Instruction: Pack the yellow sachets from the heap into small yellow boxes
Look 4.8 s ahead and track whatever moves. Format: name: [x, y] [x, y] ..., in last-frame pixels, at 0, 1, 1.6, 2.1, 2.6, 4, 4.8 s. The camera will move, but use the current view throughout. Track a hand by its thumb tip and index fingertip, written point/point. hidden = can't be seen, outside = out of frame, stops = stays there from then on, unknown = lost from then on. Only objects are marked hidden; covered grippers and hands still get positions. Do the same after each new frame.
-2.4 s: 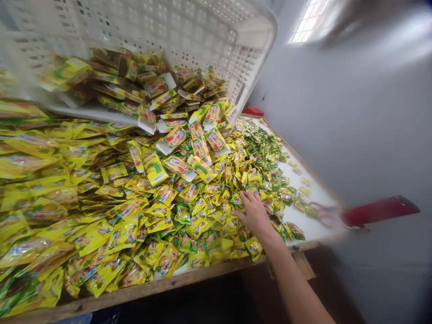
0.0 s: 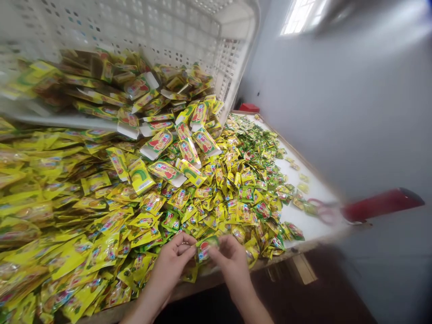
small yellow box: [166, 172] [175, 189] [192, 247] [181, 263] [170, 266] [173, 268] hidden
yellow-green sachet: [207, 248] [220, 229] [201, 239] hidden hidden hidden hidden
left hand: [198, 245]/[196, 248] [161, 194]/[176, 184] [195, 258]/[193, 236] [177, 262]/[181, 247] [163, 249]/[166, 242] [170, 271]/[173, 254] unknown
right hand: [210, 248]/[215, 249] [219, 229]/[218, 226] [204, 246]/[197, 240] [195, 246]/[192, 241] [173, 240]/[171, 248] [183, 258]/[173, 257] [270, 206]/[274, 203]

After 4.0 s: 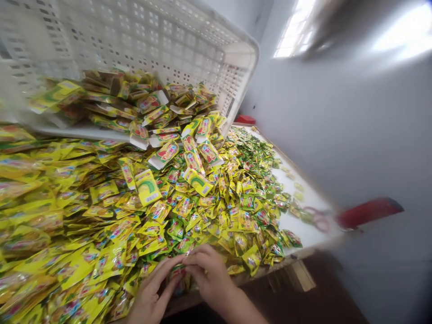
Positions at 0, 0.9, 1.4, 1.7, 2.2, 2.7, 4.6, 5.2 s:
small yellow box: [198, 181] [198, 181] [193, 179] [188, 187] [199, 253] [188, 269] [186, 273] hidden
yellow-green sachet: hidden [269, 214] [264, 211] [250, 217] [237, 215] [196, 255] hidden hidden
right hand: [192, 264]/[183, 263] [271, 213]/[274, 211] [272, 208]/[267, 205] [252, 216]/[247, 212] [237, 219]/[238, 214] [199, 261]/[197, 259] [185, 257]/[186, 253] [264, 217]/[267, 211]

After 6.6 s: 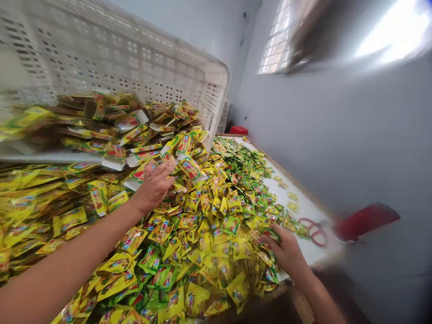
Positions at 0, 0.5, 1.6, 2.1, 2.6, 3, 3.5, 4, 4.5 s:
small yellow box: [173, 173] [168, 292] [153, 318] [154, 319] [158, 309] [148, 311] [150, 320] [148, 321] outside
yellow-green sachet: [266, 232] [188, 259] hidden hidden hidden hidden hidden hidden hidden
left hand: [171, 186]/[179, 186] [168, 297]/[171, 294] [156, 313]/[160, 294] [153, 314]/[160, 294] [153, 315]/[160, 293] [152, 311]/[155, 294] [145, 315]/[153, 290] [138, 305]/[147, 287] [141, 318]/[146, 302]
right hand: [261, 235]/[262, 234] [179, 269]/[179, 263] [153, 306]/[157, 298] [151, 297]/[149, 302] [155, 287]/[153, 286] [145, 292]/[146, 301] [145, 316]/[144, 312] [145, 302]/[149, 294] [145, 310]/[150, 300]

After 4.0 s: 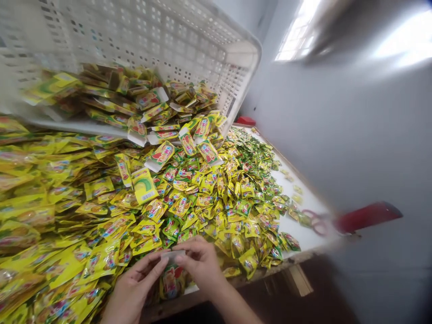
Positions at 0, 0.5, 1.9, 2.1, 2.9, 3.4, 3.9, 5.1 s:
small yellow box: [144, 185] [144, 185] [144, 185] [144, 185] [174, 246] [181, 269] [167, 276] [167, 283]
yellow-green sachet: hidden hidden [186, 236] [185, 234] [199, 220] [187, 253] hidden hidden
left hand: [168, 261]/[171, 249] [168, 271]/[171, 260] unknown
right hand: [175, 258]/[177, 252] [176, 264]/[178, 258] [183, 242]/[181, 230] [186, 241]/[182, 236] [201, 227]/[200, 218] [191, 259]/[185, 257] [178, 275]/[169, 264] [179, 265]/[168, 260]

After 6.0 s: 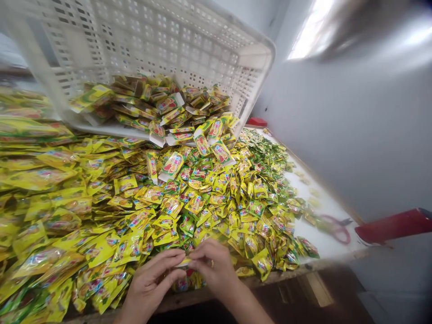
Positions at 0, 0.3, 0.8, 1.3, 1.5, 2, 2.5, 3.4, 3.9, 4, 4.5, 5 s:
small yellow box: [171, 167] [171, 167] [171, 167] [171, 167] [171, 167] [171, 167] [177, 177] [194, 254] [197, 264] [199, 265] [194, 268] [193, 267]
yellow-green sachet: hidden hidden [169, 187] [177, 202] [191, 216] [200, 215] [213, 217] [210, 235] [208, 252] [205, 258] hidden hidden
left hand: [182, 269]/[188, 259] [181, 277]/[188, 264] unknown
right hand: [190, 263]/[190, 260] [194, 273]/[186, 272] [175, 183]/[180, 188] [178, 200]/[186, 202] [193, 219]/[200, 209] [198, 223]/[201, 215] [213, 221]/[212, 214] [208, 244]/[206, 237] [208, 255]/[201, 254] [211, 260]/[204, 263] [198, 270]/[196, 273] [199, 260]/[202, 257]

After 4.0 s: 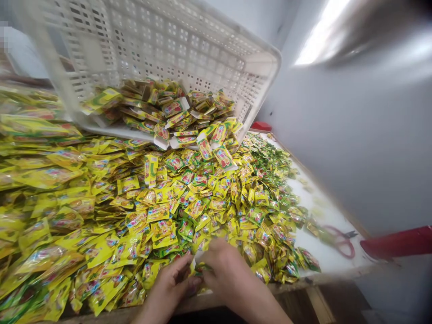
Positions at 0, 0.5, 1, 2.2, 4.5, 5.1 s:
left hand: [201, 276]/[205, 256] [198, 276]/[201, 259] [193, 268]/[201, 254] [189, 256]/[191, 248] [255, 206]/[252, 207] [251, 217]/[248, 219]
right hand: [208, 267]/[201, 271] [194, 277]/[192, 280] [197, 267]/[199, 264] [192, 252]/[195, 252] [262, 216]/[264, 220] [259, 222]/[254, 221]

